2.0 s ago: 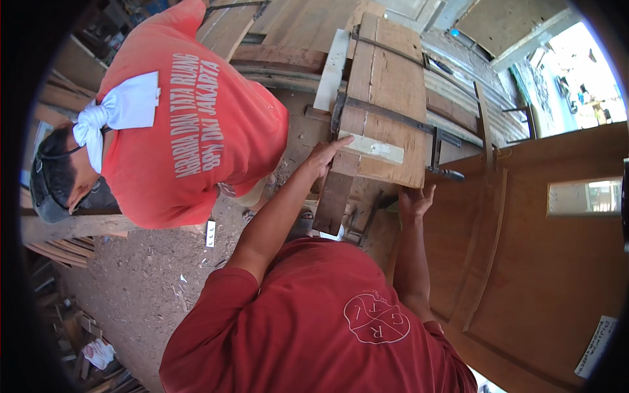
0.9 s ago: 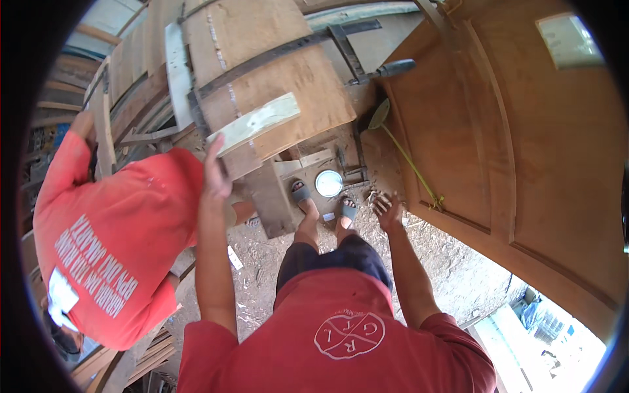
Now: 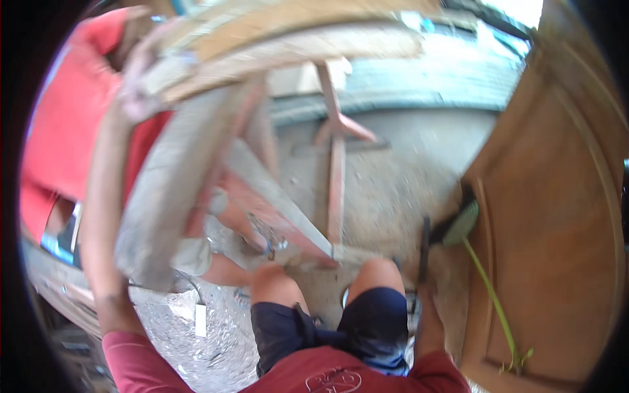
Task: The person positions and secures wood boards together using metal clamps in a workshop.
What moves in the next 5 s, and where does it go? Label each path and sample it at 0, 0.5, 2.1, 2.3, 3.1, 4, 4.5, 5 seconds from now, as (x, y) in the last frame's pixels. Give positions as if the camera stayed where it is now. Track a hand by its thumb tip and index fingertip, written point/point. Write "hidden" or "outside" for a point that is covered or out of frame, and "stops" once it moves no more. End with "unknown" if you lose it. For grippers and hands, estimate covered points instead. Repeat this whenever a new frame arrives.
metal F-clamp with black handle: (424, 257) (426, 274) (451, 307) (459, 311) (431, 323) (422, 330) (417, 334) (419, 288)
left hand: (156, 53)/(181, 54) (179, 33)/(214, 46) unknown
right hand: (408, 280)/(418, 272) (420, 281)/(420, 286) (484, 272)/(476, 282) (518, 277)/(499, 285) (470, 307)/(457, 314) (503, 295)/(482, 298) (494, 300)/(472, 299) (509, 218)/(484, 228)

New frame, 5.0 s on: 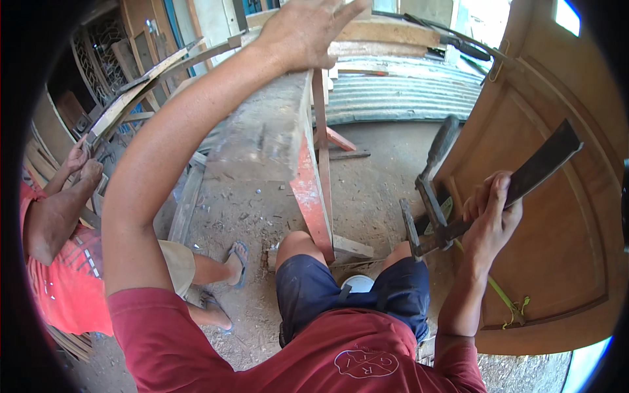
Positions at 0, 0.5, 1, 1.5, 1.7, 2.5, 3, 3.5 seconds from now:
metal F-clamp with black handle: (448, 234) (473, 91) (450, 15) outside (429, 1) outside outside outside
left hand: (336, 59)/outside (337, 54)/(352, 8) (333, 53)/(356, 5) (339, 56)/(358, 5) (336, 54)/(359, 2) (290, 66)/(278, 1) (293, 61)/(279, 5) (297, 23)/(285, 6)

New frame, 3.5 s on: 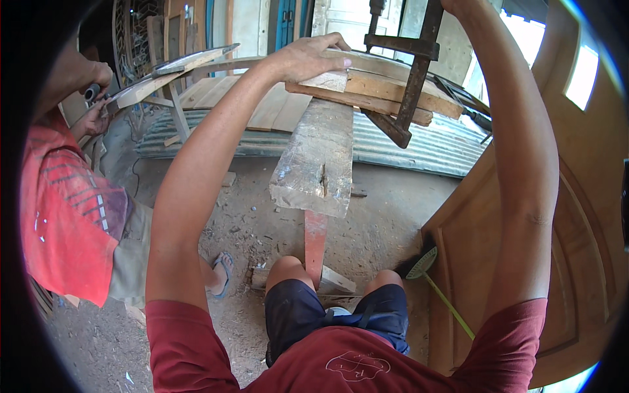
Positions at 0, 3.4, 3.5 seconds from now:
metal F-clamp with black handle: (425, 52) (440, 60) (440, 61)
left hand: (355, 70)/(344, 50) (289, 68)/(269, 46) (280, 58)/(262, 38)

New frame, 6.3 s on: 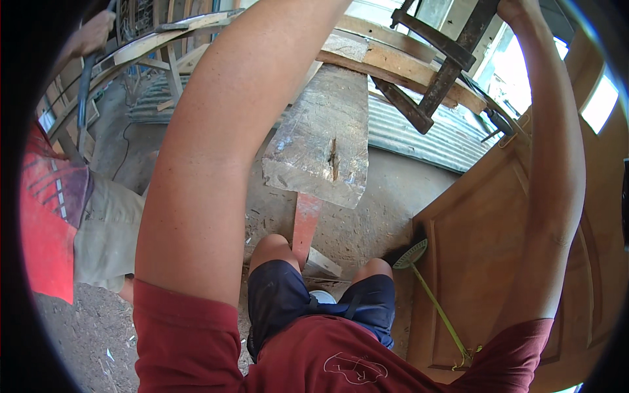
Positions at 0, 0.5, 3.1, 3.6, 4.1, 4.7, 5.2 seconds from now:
left hand: outside outside outside outside (433, 6)/(413, 13) (388, 36)/(386, 17) outside

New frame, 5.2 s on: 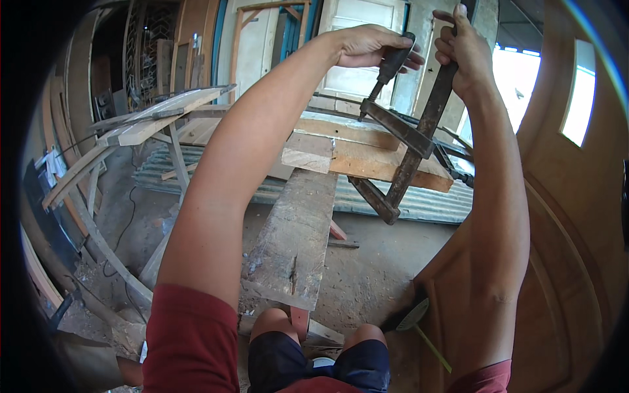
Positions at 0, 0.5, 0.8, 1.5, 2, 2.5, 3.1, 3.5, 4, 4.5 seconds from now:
left hand: (414, 42)/(417, 56) (404, 56)/(391, 56) (385, 75)/(385, 74) (360, 131)/(355, 112) (382, 88)/(370, 70) (404, 39)/(399, 28) (402, 42)/(399, 39) (411, 50)/(395, 51) (419, 59)/(412, 64) (415, 56)/(411, 57)
right hand: (461, 6)/(437, 16) (458, 1)/(435, 10) outside/(431, 7) stops

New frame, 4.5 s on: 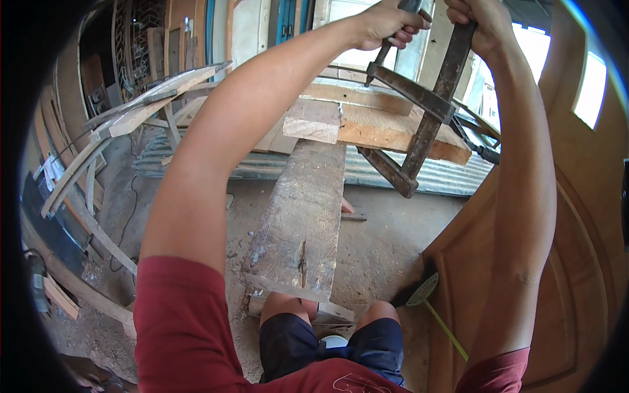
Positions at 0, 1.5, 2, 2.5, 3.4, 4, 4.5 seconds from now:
metal F-clamp with black handle: hidden (441, 103) (446, 87) (447, 84) (439, 84) (427, 77) (410, 74)
left hand: (425, 22)/(421, 23) (316, 78)/(315, 59) (322, 73)/(322, 56) (323, 76)/(324, 54) (317, 71)/(308, 47) (323, 65)/(313, 49) (311, 62)/(303, 50)

